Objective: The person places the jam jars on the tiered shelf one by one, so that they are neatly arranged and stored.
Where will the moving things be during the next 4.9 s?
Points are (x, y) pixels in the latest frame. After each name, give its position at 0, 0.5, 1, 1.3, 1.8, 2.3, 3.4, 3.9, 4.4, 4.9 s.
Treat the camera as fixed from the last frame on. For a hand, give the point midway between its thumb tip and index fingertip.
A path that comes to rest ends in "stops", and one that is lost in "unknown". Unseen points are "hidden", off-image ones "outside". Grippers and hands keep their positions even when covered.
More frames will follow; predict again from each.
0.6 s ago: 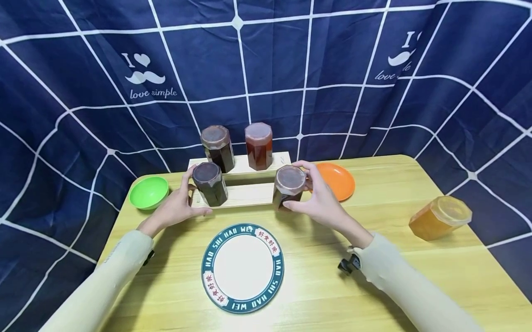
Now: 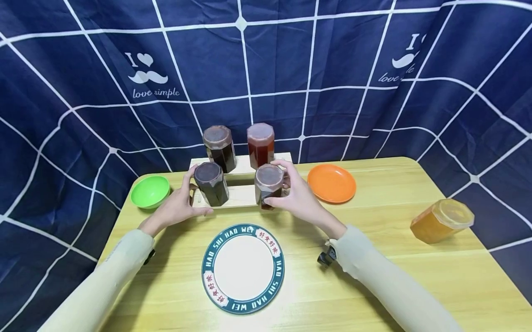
dark red jam jar with label: (269, 186) (255, 186) (250, 185) (248, 183) stops
right hand: (275, 182) (261, 182) (258, 180) (258, 179) (257, 179) (259, 178) (297, 173) (343, 170) (391, 173) (438, 185)

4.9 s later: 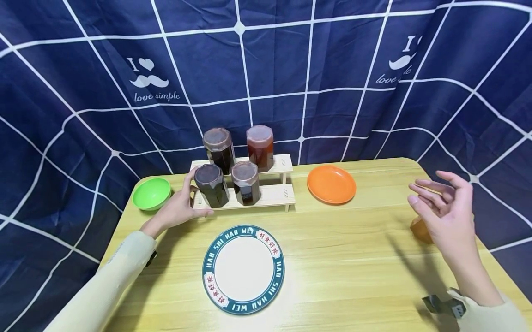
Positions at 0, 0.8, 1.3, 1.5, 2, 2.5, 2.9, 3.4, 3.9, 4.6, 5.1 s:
yellow-orange jam jar: (424, 230) (424, 230) (424, 230) (443, 222) (442, 219) (435, 221) (422, 220) (401, 219) (374, 209) (332, 197) (308, 192)
right hand: (436, 187) (484, 204) (467, 217) (463, 220) (458, 218) (452, 218) (443, 216) (422, 213) (393, 203) (345, 191) (321, 186)

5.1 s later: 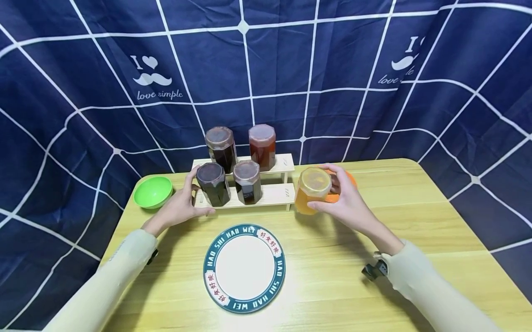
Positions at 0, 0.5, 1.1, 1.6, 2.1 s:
yellow-orange jam jar: (312, 191) (294, 183) (288, 182) stops
right hand: (323, 186) (304, 178) (297, 176) stops

